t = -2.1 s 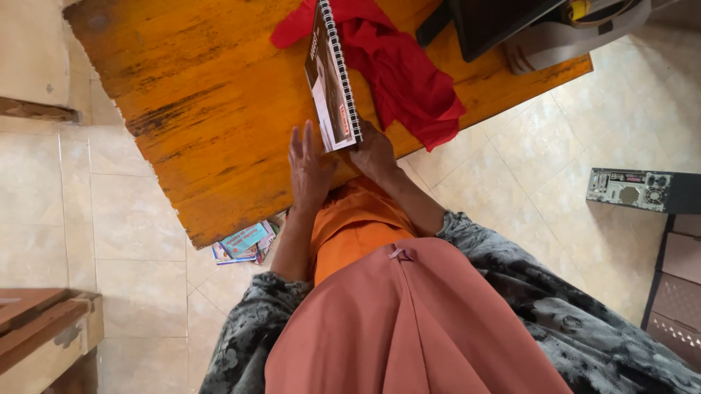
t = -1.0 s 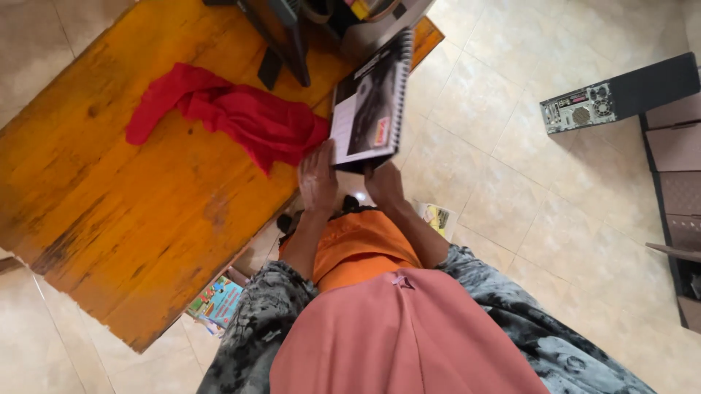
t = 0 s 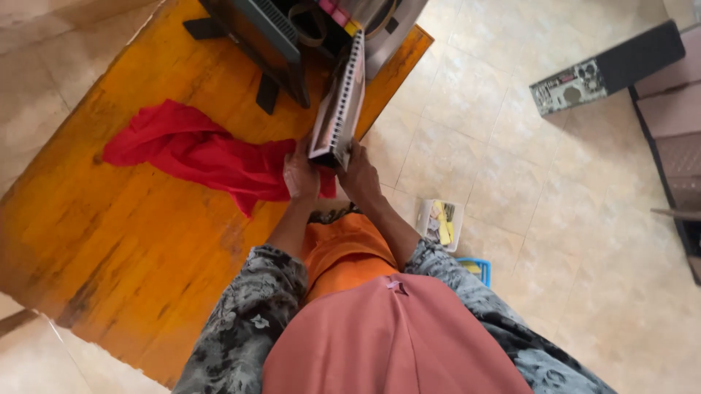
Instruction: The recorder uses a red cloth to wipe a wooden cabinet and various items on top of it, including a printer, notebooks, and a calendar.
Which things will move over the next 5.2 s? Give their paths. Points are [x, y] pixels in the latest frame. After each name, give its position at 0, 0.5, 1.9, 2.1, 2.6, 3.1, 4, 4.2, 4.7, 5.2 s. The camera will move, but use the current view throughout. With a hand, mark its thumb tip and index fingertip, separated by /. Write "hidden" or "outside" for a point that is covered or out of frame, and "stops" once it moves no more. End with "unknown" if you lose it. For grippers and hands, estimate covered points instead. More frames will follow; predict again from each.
spiral-bound desk calendar: [340, 101] [340, 87] [320, 86] stops
red cloth: [208, 153] [208, 153] [386, 216] [449, 228] [548, 258] [490, 296] [451, 365] outside [405, 387] [419, 386]
left hand: [308, 163]/[307, 135] [297, 145]/[292, 128] [375, 212]/[377, 207] [410, 206]/[409, 193] [476, 224]/[475, 225] [469, 276]/[458, 278] [426, 345]/[418, 344] [421, 366]/[413, 365] [412, 362]/[406, 358] [437, 376]/[430, 371]
right hand: [338, 164]/[354, 134] [322, 156]/[348, 127] [379, 199]/[363, 203] [421, 211]/[411, 214] [507, 236]/[517, 232] [451, 292]/[449, 291] [409, 340]/[417, 348] [395, 343]/[401, 342] [386, 350]/[385, 342] [389, 347]/[396, 343]

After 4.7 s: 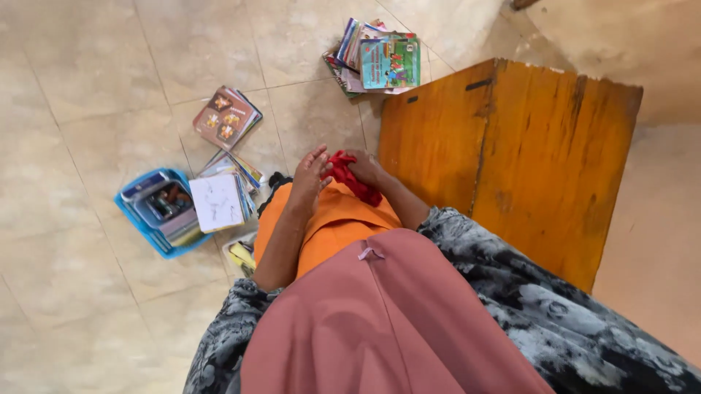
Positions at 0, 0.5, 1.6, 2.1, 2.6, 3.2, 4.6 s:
red cloth: [350, 175] [338, 186] [420, 160] [440, 171] [422, 156] [401, 155] [401, 149]
teal and green textbook: [390, 63] [390, 63] [390, 63] [390, 63] [390, 63] [390, 63] [427, 137]
left hand: [324, 157]/[326, 149] [311, 166]/[312, 155] [431, 131]/[429, 133] [420, 151]/[429, 152] [421, 144]/[430, 147] [419, 140]/[429, 142] [427, 134]/[443, 130]
right hand: [342, 160]/[339, 161] [340, 174]/[331, 168] [425, 164]/[428, 165] [436, 175]/[444, 176] [419, 149]/[428, 156] [400, 153]/[400, 166] [398, 149]/[403, 154]

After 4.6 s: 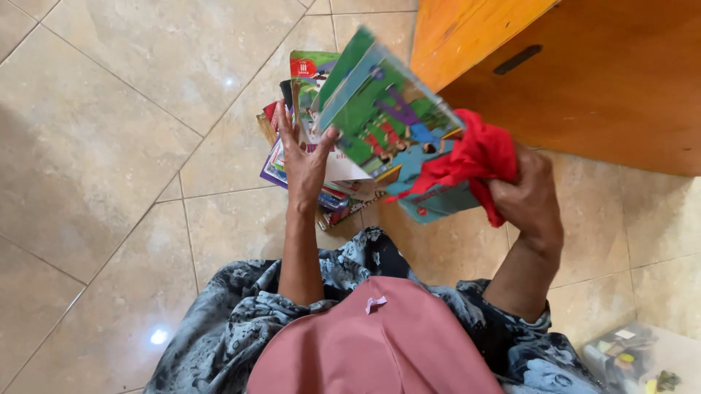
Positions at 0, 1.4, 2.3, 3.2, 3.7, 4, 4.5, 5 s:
red cloth: [466, 162] [391, 140] [382, 126] [469, 173] [323, 130] [337, 47] [378, 133] [364, 144]
teal and green textbook: [400, 131] [353, 116] [343, 110] [422, 204] stops
green and blue Cemerlang workbooks: [312, 93] [262, 135] [260, 139] [330, 104] [329, 109] [333, 126] [323, 117] [323, 131]
left hand: [337, 131]/[280, 102] [247, 148]/[249, 148] [251, 144]/[251, 138] [303, 121]/[295, 100] [284, 123]/[281, 94] [285, 126]/[285, 95] [291, 131]/[278, 106] [291, 154]/[275, 136]
right hand: [483, 171]/[478, 147] [391, 137]/[391, 129] [376, 131]/[379, 122] [470, 174]/[459, 156] [317, 151]/[306, 117] [322, 64]/[322, 28] [371, 151]/[381, 133] [374, 133]/[375, 134]

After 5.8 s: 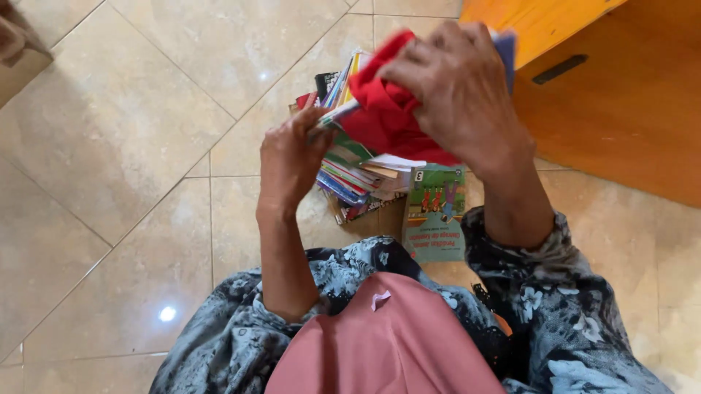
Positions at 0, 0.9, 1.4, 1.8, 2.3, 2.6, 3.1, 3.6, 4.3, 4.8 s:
red cloth: [392, 107] [396, 52] [414, 140] [465, 199] [534, 237] [520, 265] [489, 262] [476, 281] [448, 258] [465, 263]
green and blue Cemerlang workbooks: [367, 123] [378, 129] [383, 124] [419, 129] [445, 197] [497, 188] [477, 188] [461, 233] [450, 205] [461, 196]
left hand: [332, 131]/[332, 109] [330, 143]/[329, 150] [343, 152]/[338, 146] [379, 155]/[378, 123] [429, 188]/[453, 183] [472, 159]/[489, 97] [437, 187]/[437, 178] [445, 246]/[450, 241] [432, 216]/[426, 217] [442, 209]/[434, 210]
right hand: [426, 83]/[395, 63] [364, 86]/[370, 51] [408, 171]/[411, 150] [499, 190]/[491, 190] [472, 213]/[468, 186] [532, 230]/[547, 229] [525, 219]/[524, 215] [502, 246]/[509, 244] [466, 222]/[475, 211] [474, 216]/[487, 213]

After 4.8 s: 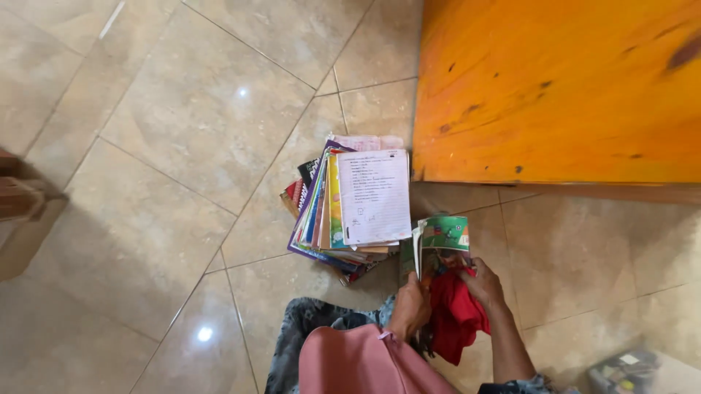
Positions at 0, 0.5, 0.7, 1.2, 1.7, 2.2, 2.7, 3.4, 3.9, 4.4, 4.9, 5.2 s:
red cloth: [455, 312] outside hidden hidden hidden outside outside outside hidden outside hidden hidden
green and blue Cemerlang workbooks: [441, 257] [487, 351] outside outside outside outside outside outside outside outside stops
left hand: [424, 284]/[419, 282] outside outside unknown
right hand: [456, 269]/[468, 261] outside unknown

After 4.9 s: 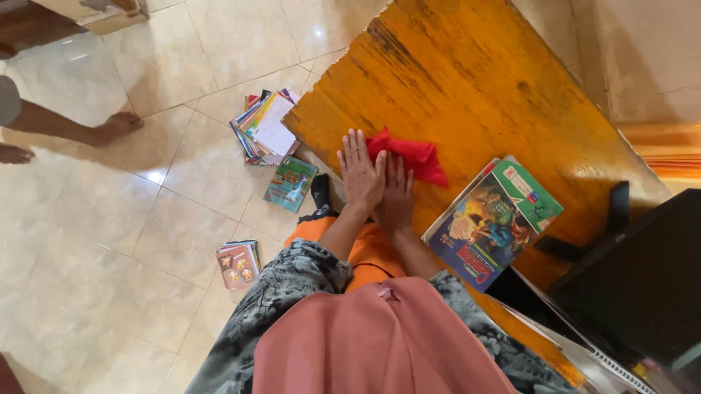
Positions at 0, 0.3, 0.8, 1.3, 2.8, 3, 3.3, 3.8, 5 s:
red cloth: [405, 156] [470, 95] [394, 103] [376, 85] [552, 78] [590, 109] outside [601, 129] [500, 35]
left hand: [383, 153]/[358, 131] [387, 157]/[360, 133] [335, 101]/[307, 81] [354, 76]/[328, 52] [402, 72]/[393, 40] [404, 73]/[394, 42] [407, 70]/[397, 38] [409, 70]/[399, 39] [444, 107]/[437, 74]
right hand: [371, 180]/[386, 154] [439, 104]/[455, 91] [373, 125]/[385, 107] [344, 114]/[351, 85] [523, 80]/[546, 74] [568, 96]/[588, 100] [469, 11]/[485, 6] [578, 115]/[599, 121] [474, 44]/[489, 34]

